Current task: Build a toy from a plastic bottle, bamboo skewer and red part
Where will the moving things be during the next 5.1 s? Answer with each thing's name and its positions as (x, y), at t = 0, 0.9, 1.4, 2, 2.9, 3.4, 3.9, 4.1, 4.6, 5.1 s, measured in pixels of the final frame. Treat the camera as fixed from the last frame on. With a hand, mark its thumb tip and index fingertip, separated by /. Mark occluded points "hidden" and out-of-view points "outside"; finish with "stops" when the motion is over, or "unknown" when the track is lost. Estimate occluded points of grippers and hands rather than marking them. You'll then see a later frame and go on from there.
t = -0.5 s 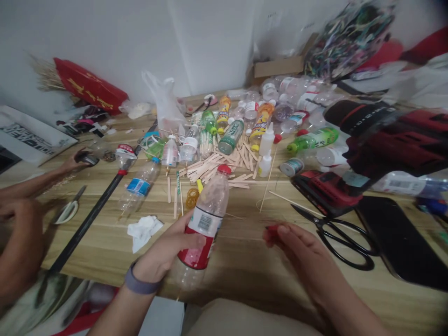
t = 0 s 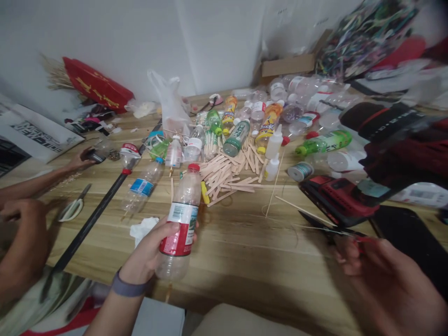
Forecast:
clear plastic bottle toy with red label and skewer: (181, 222) (187, 232) (189, 233) (220, 242) (200, 240) (215, 243) (204, 231) (204, 227) (191, 218) (204, 191)
small red plastic pull ring: (363, 240) (326, 238) (289, 233) (251, 227) (281, 232) (260, 227) (255, 242) (245, 255) (280, 229) (248, 243)
left hand: (187, 228)/(190, 221) (187, 231)/(193, 226) (192, 242)/(199, 229) (227, 263)/(234, 230) (202, 251)/(208, 234) (224, 269)/(228, 225) (213, 249)/(213, 214) (211, 242)/(211, 214) (195, 223)/(198, 216) (213, 189)/(206, 188)
right hand: (356, 237)/(345, 249) (329, 235)/(321, 244) unknown

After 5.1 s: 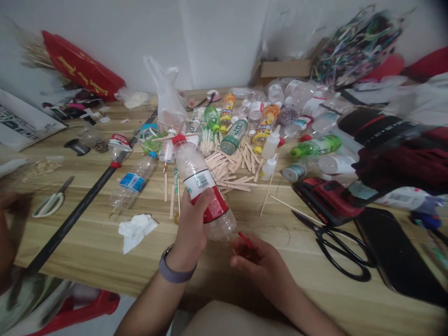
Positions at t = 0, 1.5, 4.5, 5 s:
clear plastic bottle toy with red label and skewer: (203, 189) (185, 222) (203, 204) (203, 205)
small red plastic pull ring: (245, 242) (362, 245) hidden hidden
left hand: (212, 187)/(204, 185) (190, 229)/(189, 218) (208, 203)/(205, 196) (209, 203)/(205, 197)
right hand: (226, 256)/(234, 257) (370, 237)/(376, 272) unknown

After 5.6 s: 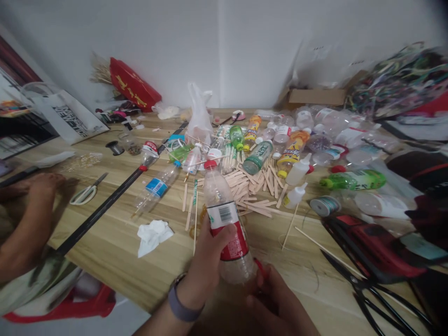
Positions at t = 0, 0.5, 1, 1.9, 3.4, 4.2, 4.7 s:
clear plastic bottle toy with red label and skewer: (226, 224) (229, 225) (232, 225) (233, 227) (239, 243) (213, 247) (201, 247)
small red plastic pull ring: (260, 271) (265, 268) (265, 265) (268, 258) (268, 229) (328, 285) (382, 299)
left hand: (235, 225)/(227, 216) (238, 227)/(231, 218) (242, 228)/(233, 221) (243, 229)/(236, 222) (250, 249)/(247, 241) (219, 252)/(219, 242) (209, 248)/(208, 241)
right hand: (240, 298)/(257, 294) (244, 305)/(257, 297) (245, 296)/(255, 281) (248, 291)/(257, 274) (273, 258)/(268, 236) (333, 288)/(330, 314) (395, 306)/(385, 329)

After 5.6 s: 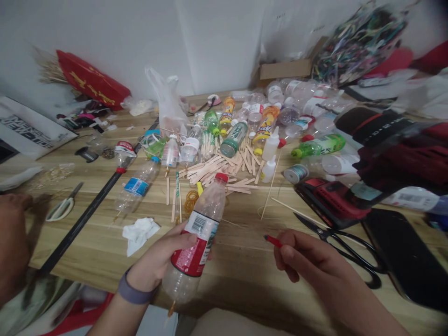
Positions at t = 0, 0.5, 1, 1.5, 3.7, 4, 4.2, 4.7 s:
clear plastic bottle toy with red label and skewer: (197, 238) (172, 223) (180, 232) (205, 243) (160, 226) (181, 238) (195, 244) (192, 247)
small red plastic pull ring: (274, 242) (353, 239) (317, 244) (278, 249) hidden (349, 244) (307, 249) (333, 256)
left hand: (202, 238)/(204, 232) (178, 222)/(184, 224) (185, 230)/(190, 228) (205, 243)/(212, 237) (163, 225)/(170, 226) (181, 237)/(191, 234) (191, 248)/(204, 237) (188, 256)/(201, 242)
right hand: (280, 243)/(284, 270) (346, 233)/(346, 268) unknown

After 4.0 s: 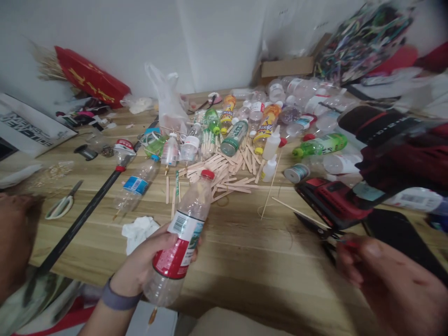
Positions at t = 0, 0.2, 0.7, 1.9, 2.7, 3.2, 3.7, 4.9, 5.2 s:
clear plastic bottle toy with red label and skewer: (181, 238) (194, 244) (191, 246) (184, 245) (196, 253) (175, 241) (191, 254) (199, 262) (188, 254)
small red plastic pull ring: (350, 245) (308, 250) (334, 257) (327, 262) hidden hidden hidden hidden hidden
left hand: (180, 237)/(190, 234) (191, 248)/(204, 237) (188, 256)/(200, 242) (178, 256)/(197, 244) (192, 261)/(209, 247) (171, 245)/(188, 239) (184, 261)/(204, 246) (201, 278)/(213, 259) (179, 264)/(199, 249)
right hand: (360, 238)/(345, 253) (313, 245)/(317, 279) (331, 248)/(319, 263) (336, 255)/(332, 282) (263, 234)/(252, 209) (301, 261)/(317, 281) (234, 251)/(226, 257) (260, 225)/(251, 202) (248, 243)/(251, 261)

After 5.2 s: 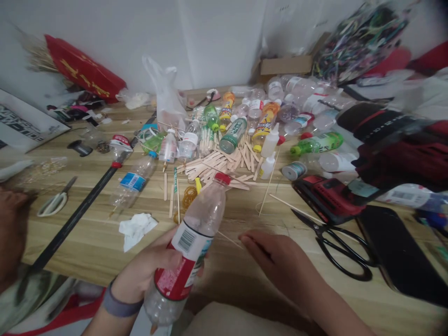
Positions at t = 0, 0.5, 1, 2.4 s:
clear plastic bottle toy with red label and skewer: (188, 249) (160, 234) (180, 238) (189, 243)
left hand: (180, 259)/(199, 245) (155, 234)/(173, 228) (175, 241)/(190, 235) (187, 251)/(199, 239)

